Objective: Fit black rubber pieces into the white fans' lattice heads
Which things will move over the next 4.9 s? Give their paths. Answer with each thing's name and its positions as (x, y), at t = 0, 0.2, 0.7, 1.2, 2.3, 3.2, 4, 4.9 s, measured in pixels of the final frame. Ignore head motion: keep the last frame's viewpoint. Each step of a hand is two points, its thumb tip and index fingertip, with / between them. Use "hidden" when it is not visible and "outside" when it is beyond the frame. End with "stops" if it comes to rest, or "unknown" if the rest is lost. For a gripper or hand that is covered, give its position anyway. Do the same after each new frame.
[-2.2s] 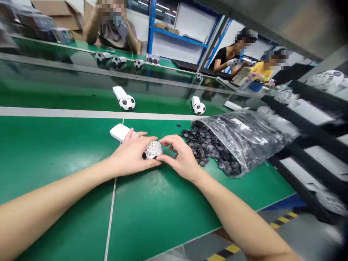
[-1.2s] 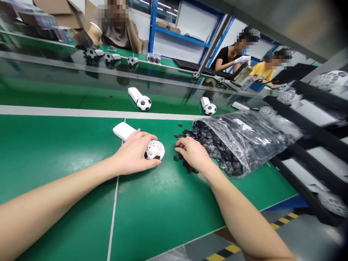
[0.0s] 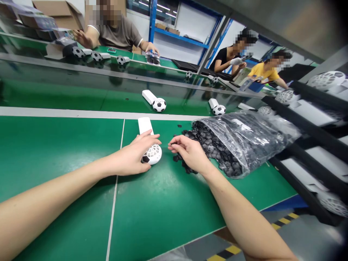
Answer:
white handheld fan with lattice head: (149, 141) (150, 140) (150, 140) (152, 139) (155, 143) (159, 144) (161, 143) (153, 145)
small black rubber piece: (170, 146) (170, 146) (160, 155) (159, 155) (148, 157) hidden hidden hidden
small black rubber piece: hidden hidden hidden hidden hidden (157, 155) (156, 152) (149, 152)
left hand: (148, 163)/(161, 146) (144, 163)/(161, 145) (162, 162)/(163, 146) (158, 159)/(163, 150) (152, 164)/(160, 146) (156, 161)/(160, 148) (153, 156)/(158, 150) (137, 163)/(155, 147)
right hand: (173, 145)/(170, 145) (171, 148)/(169, 147) (161, 157)/(161, 155) (158, 157)/(164, 151) (173, 151)/(170, 150) (160, 156)/(157, 156) (154, 153)/(163, 151) (179, 144)/(182, 137)

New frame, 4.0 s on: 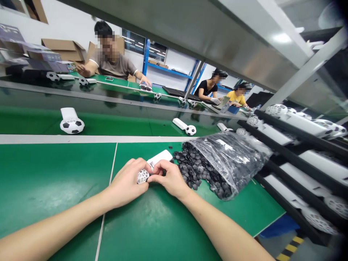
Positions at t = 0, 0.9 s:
white handheld fan with lattice head: (153, 167) (145, 170)
small black rubber piece: (148, 178) (141, 178)
left hand: (145, 182)/(150, 175) (128, 192)/(148, 172)
right hand: (146, 179)/(155, 175) (171, 167)/(173, 159)

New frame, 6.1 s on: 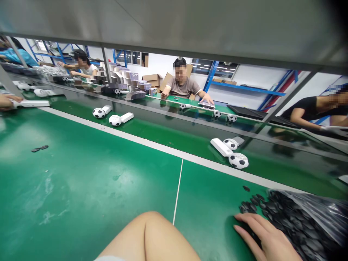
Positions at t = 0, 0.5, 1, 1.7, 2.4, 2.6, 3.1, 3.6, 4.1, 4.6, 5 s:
white handheld fan with lattice head: (121, 120) (121, 120) (121, 120) (161, 152) (249, 223) (241, 220) (231, 222) (233, 226) (230, 226) (227, 223) (227, 224)
small black rubber piece: hidden hidden hidden hidden (242, 217) (241, 217) (244, 217) (243, 221) (235, 228) (236, 226) (236, 231)
right hand: (238, 229)/(233, 219) (238, 229)/(234, 218) (244, 228)/(240, 220) (248, 227)/(242, 224) (246, 222)/(240, 218) (245, 221)/(241, 219) (246, 221)/(247, 221) (249, 225)/(243, 222) (240, 236)/(238, 234) (241, 232)/(237, 225) (241, 238)/(235, 232)

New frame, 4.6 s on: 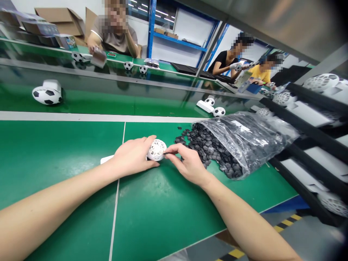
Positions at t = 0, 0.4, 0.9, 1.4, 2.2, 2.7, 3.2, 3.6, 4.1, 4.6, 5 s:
white handheld fan with lattice head: (139, 154) (139, 155) (138, 155) (138, 155) (140, 154) (144, 150) (140, 144) (140, 145) (143, 148) stops
small black rubber piece: (164, 154) (163, 158) (163, 158) (162, 159) (158, 158) (156, 158) (147, 154) (146, 155) (148, 159) stops
small black rubber piece: hidden hidden hidden hidden hidden hidden hidden (173, 147) (161, 159) (160, 160) (158, 161)
left hand: (159, 163)/(157, 138) (159, 163)/(157, 138) (160, 163)/(157, 138) (162, 164)/(158, 137) (164, 161)/(159, 143) (154, 159)/(158, 141) (140, 149)/(158, 138) (153, 164)/(158, 138) (161, 172)/(162, 144) (165, 164)/(160, 148) (164, 164)/(161, 151)
right hand: (168, 156)/(165, 154) (166, 160)/(162, 159) (166, 160)/(163, 156) (165, 161)/(161, 159) (158, 160)/(164, 144) (171, 148)/(172, 144) (172, 154)/(170, 154) (174, 150)/(171, 150) (163, 159)/(161, 159) (161, 160)/(161, 146) (160, 160)/(161, 147)

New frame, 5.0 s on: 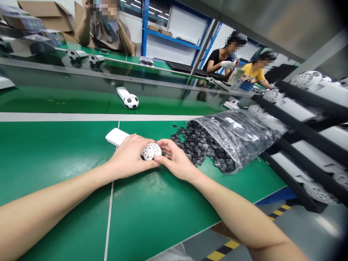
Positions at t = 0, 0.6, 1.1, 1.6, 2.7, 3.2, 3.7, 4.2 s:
white handheld fan with lattice head: (138, 146) (136, 147) (136, 146) (142, 143) (147, 141) stops
small black rubber piece: (153, 159) (151, 161) (151, 161) (145, 161) hidden hidden hidden hidden
left hand: (159, 162)/(156, 149) (155, 168)/(155, 151) (157, 169)/(156, 147) (153, 167)/(157, 146) (152, 163)/(158, 145) (155, 159)/(159, 146) (155, 160)/(158, 143) (156, 160)/(152, 142)
right hand: (154, 158)/(156, 146) (153, 162)/(153, 146) (167, 140)/(164, 136) (174, 144)/(172, 144) (159, 154)/(156, 153) (153, 156)/(157, 155) (169, 137)/(170, 138) (169, 149)/(168, 150)

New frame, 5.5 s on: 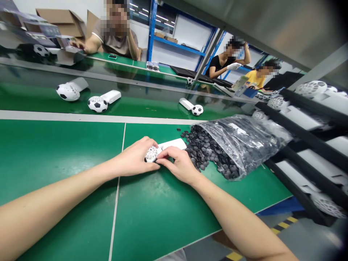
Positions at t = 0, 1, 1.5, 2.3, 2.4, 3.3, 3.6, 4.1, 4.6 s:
white handheld fan with lattice head: (164, 151) (122, 112) (97, 104) (72, 96) stops
white handheld fan with lattice head: (72, 89) (72, 89) (72, 89) (100, 96) (105, 98) (146, 143) (141, 159) (146, 150) (143, 148)
small black rubber piece: hidden hidden hidden hidden hidden hidden (171, 143) (171, 143) (158, 158)
left hand: (158, 165)/(158, 151) (123, 130)/(121, 116) unknown
right hand: (158, 159)/(158, 161) (179, 144)/(182, 137) (180, 147)/(176, 146) (180, 145)/(171, 146) (179, 146)/(169, 147) (174, 144)/(169, 141) (174, 144)/(171, 143) (173, 145)/(171, 143) (160, 159)/(161, 159)

